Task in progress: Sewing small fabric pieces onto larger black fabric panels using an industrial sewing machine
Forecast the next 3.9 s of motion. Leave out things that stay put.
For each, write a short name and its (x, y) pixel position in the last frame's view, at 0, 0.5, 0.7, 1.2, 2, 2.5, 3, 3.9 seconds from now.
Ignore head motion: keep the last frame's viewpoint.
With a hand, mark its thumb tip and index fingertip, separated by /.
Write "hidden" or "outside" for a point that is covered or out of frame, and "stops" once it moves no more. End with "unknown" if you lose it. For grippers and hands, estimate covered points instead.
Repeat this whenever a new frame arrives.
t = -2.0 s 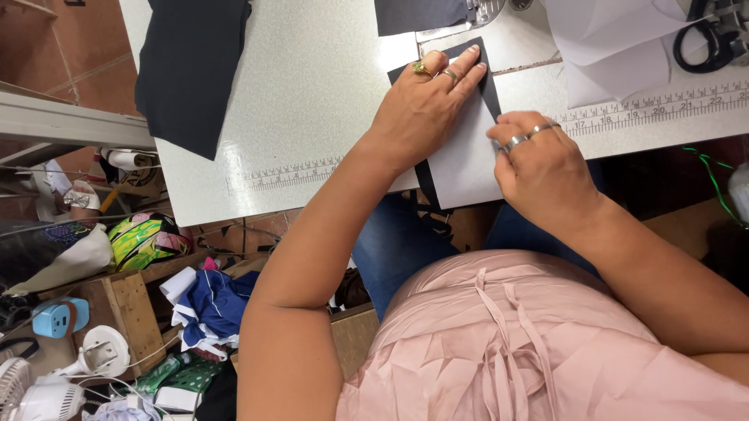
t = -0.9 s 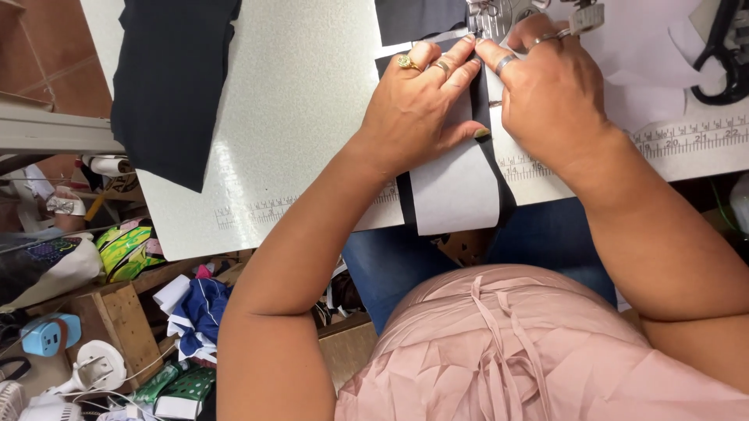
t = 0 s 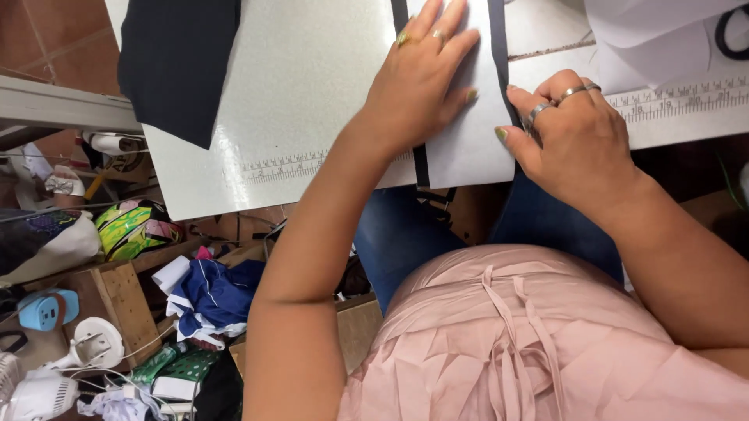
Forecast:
black fabric panel: (459, 82) (462, 77) (464, 78) (463, 76) (458, 86) (458, 71) (463, 57) (456, 56)
white interfacing piece: (462, 88) (465, 87) (467, 87) (463, 85) (463, 85) (466, 68) (464, 44) (459, 31)
left hand: (472, 95)/(473, 39) (479, 143)/(484, 61) (477, 144)/(481, 59) (478, 149)/(487, 60) (494, 64)/(491, 29) (501, 69)/outside unknown
right hand: (507, 135)/(513, 96) (524, 140)/(519, 112) (512, 138)/(524, 108) (515, 148)/(509, 113) (517, 127)/(518, 116) (518, 105)/(515, 90) (517, 53)/(517, 47) (498, 142)/(510, 99)

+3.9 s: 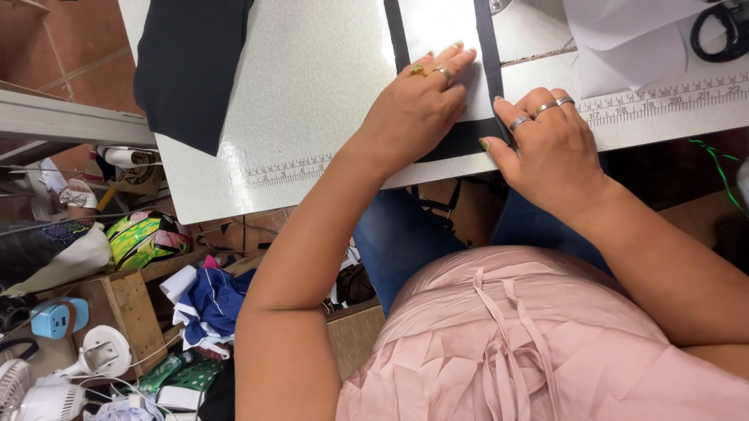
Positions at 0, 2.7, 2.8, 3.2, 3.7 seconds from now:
black fabric panel: (447, 64) hidden outside stops
white interfacing piece: (447, 41) hidden outside stops
right hand: (489, 144)/(499, 103) (547, 102)/(555, 72) (551, 101)/(557, 74) (557, 95)/(563, 65) (557, 97)/(566, 65)

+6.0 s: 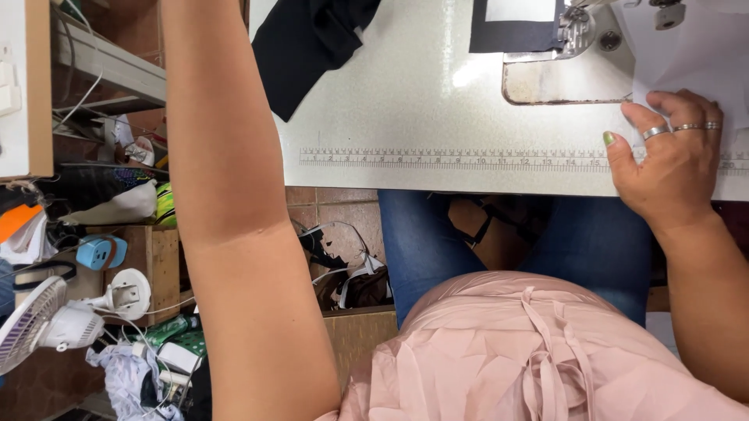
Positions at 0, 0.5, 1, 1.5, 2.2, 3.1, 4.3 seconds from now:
black fabric panel: hidden (549, 193) (519, 135) (485, 151) (506, 126) (492, 116) (481, 125)
left hand: outside (559, 134)/(552, 151) (489, 51)/(480, 60) (414, 105)/(415, 112) (532, 157)/(510, 90) (535, 166)/(525, 97) (470, 64)/(482, 42)
right hand: (613, 135)/(627, 108) (570, 228)/(555, 146) (553, 206)/(544, 195) (567, 197)/(556, 183) (616, 187)/(616, 172) outside (528, 161)/(549, 92)

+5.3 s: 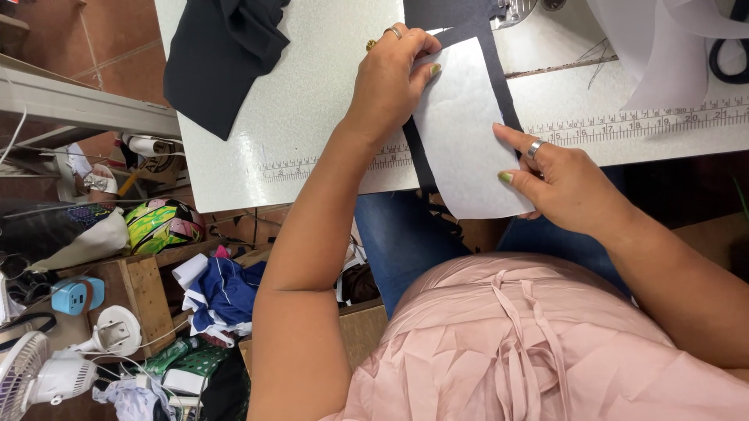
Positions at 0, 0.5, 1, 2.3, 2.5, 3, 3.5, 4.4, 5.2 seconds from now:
black fabric panel: (459, 123) (460, 122) (489, 132) (463, 122) (463, 122) (462, 116) (463, 102) (461, 100) (462, 84)
white interfacing piece: (466, 129) (467, 128) (494, 139) (469, 135) (465, 134) (465, 124) (468, 112) (467, 106) (466, 73)
left hand: (432, 70)/(434, 58) (435, 70)/(434, 47) (507, 148)/(499, 94) (503, 107)/(504, 68) (497, 104)/(500, 59) (497, 97)/(498, 48) (500, 79)/(500, 27) (501, 93)/(509, 37) unknown
right hand: (508, 177)/(497, 127) (507, 175)/(499, 128) (548, 131)/(558, 113) (529, 140)/(510, 134) (546, 94)/(522, 69) (531, 58)/(508, 21) (556, 58)/(533, 22) (517, 142)/(511, 108) (509, 97)/(509, 88)

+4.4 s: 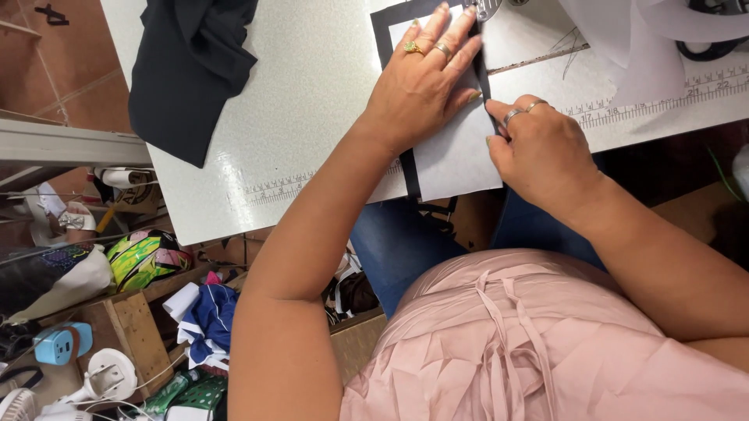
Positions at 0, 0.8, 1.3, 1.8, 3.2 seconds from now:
black fabric panel: (438, 103) (437, 86) (438, 79) (432, 82) (438, 60)
white interfacing piece: (445, 108) (440, 75) (438, 61) (432, 60) (429, 32)
right hand: (499, 139)/(489, 106) (486, 95)/(484, 86) (494, 126)/(496, 97) (500, 142)/(485, 126) (514, 80)/(487, 73)

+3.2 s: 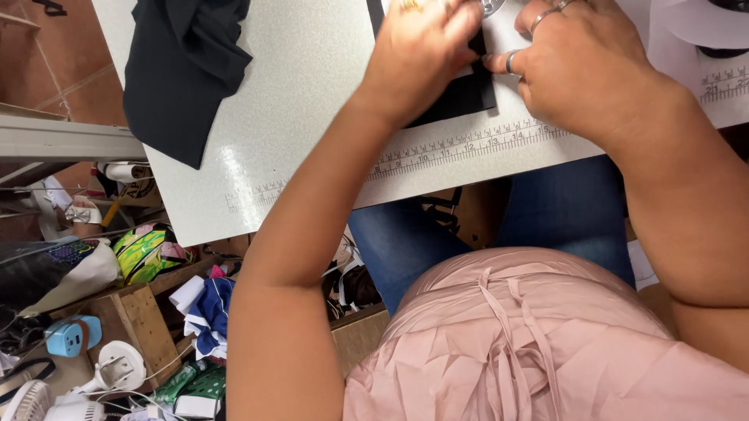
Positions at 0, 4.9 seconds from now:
black fabric panel: (442, 58) (427, 20)
white interfacing piece: (433, 29) (418, 2)
left hand: (466, 56)/(470, 17) (394, 116)/(398, 113)
right hand: (522, 80)/(494, 72) (710, 71)/(668, 58)

